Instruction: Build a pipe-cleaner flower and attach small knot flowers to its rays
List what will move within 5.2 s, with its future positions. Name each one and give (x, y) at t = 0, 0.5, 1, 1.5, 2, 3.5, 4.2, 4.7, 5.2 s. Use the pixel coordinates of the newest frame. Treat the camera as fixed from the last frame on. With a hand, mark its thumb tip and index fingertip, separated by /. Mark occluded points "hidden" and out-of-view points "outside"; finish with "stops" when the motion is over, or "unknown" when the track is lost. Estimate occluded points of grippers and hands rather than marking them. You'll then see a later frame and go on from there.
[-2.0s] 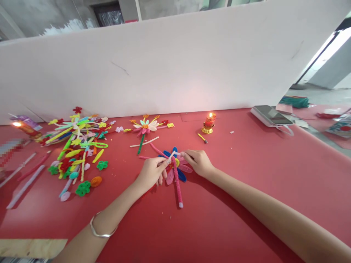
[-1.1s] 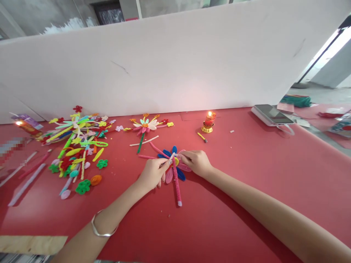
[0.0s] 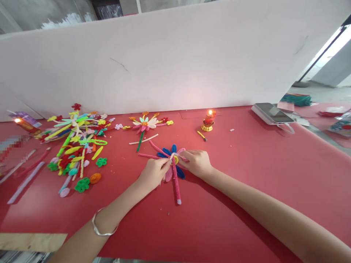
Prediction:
translucent glue stick: (178, 155) (184, 143) (184, 149) (194, 138) (194, 142) (191, 143) (190, 145) (187, 145) (183, 147)
short cream pipe cleaner: (168, 161) (168, 156) (166, 158) (181, 148) (186, 152) stops
left hand: (173, 161)/(175, 167) (169, 157)/(172, 161) (166, 155)/(168, 158) (176, 167)/(177, 166) (170, 172)/(174, 167) (169, 174)/(175, 161) (171, 172)/(172, 163) stops
right hand: (178, 157)/(185, 162) (187, 145)/(187, 148) (168, 166)/(181, 158) (184, 149)/(194, 146) (188, 152)/(192, 151) (187, 153)/(190, 151) (187, 153)/(190, 152) (180, 153)/(187, 153) (177, 156)/(183, 155)

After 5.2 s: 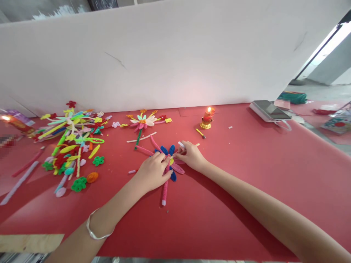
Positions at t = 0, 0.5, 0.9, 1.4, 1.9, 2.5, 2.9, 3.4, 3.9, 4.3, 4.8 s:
translucent glue stick: (182, 145) (181, 146) (180, 148) (180, 148) (180, 149) (179, 149) (179, 149) (179, 149) (179, 149) (178, 149) (178, 152)

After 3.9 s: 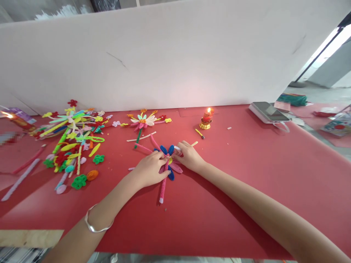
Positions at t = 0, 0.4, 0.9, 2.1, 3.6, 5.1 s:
translucent glue stick: (178, 148) (176, 148) (177, 151) (179, 148) (190, 143) (223, 122)
left hand: (169, 171)/(171, 164) (169, 171)/(171, 163) (169, 170)/(170, 162) (169, 170)/(170, 160) (91, 152)/(85, 148) unknown
right hand: (174, 154)/(179, 155) (175, 154)/(179, 155) (174, 153)/(180, 157) (177, 153)/(183, 154) (188, 148)/(191, 150) (222, 126)/(221, 122)

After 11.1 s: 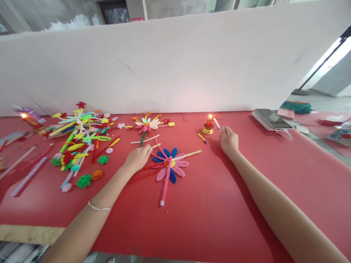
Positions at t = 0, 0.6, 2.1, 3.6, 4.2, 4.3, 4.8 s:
translucent glue stick: (217, 123) (213, 123) (178, 153) (178, 153) (178, 153) (178, 153) (181, 148)
short cream pipe cleaner: (151, 148) (149, 145) (166, 156) (167, 158) (168, 158) stops
left hand: (150, 151)/(149, 152) (148, 148)/(149, 149) (167, 157)/(167, 164) (167, 160)/(166, 164) (169, 161)/(167, 165) (169, 161)/(167, 164) (169, 159)/(170, 165)
right hand: (223, 128)/(218, 131) (219, 131)/(214, 128) (182, 154)/(180, 156) (184, 155)/(181, 157) (185, 156)/(181, 156) (185, 156)/(181, 156) (187, 151)/(185, 152)

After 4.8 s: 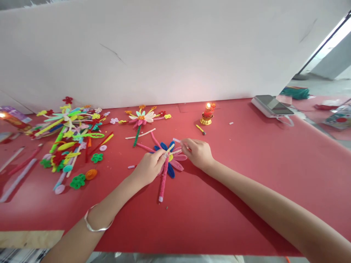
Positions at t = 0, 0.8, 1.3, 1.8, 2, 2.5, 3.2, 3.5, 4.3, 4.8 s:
translucent glue stick: (178, 141) (185, 139) (184, 140) (195, 129) (192, 132) (190, 136) (185, 141) (184, 142) stops
short cream pipe cleaner: (183, 150) (183, 150) (183, 150) (183, 150) (183, 150) (181, 146) (180, 145) (181, 144) stops
short cream pipe cleaner: (167, 152) (165, 158) (165, 153) (181, 144) (179, 148) (181, 150) stops
left hand: (165, 154)/(167, 160) (169, 156)/(168, 158) (168, 154)/(169, 154) (162, 153)/(163, 152) (164, 162)/(168, 163) (163, 161)/(167, 164) (163, 160)/(168, 159) (164, 161)/(166, 158) (165, 161)/(167, 155) (165, 160)/(168, 154)
right hand: (184, 145)/(182, 145) (169, 155)/(182, 152) (169, 156)/(182, 152) (184, 143)/(196, 139) (183, 147)/(192, 143) (184, 149)/(188, 149) (185, 151)/(185, 151) (185, 152)/(185, 152) stops

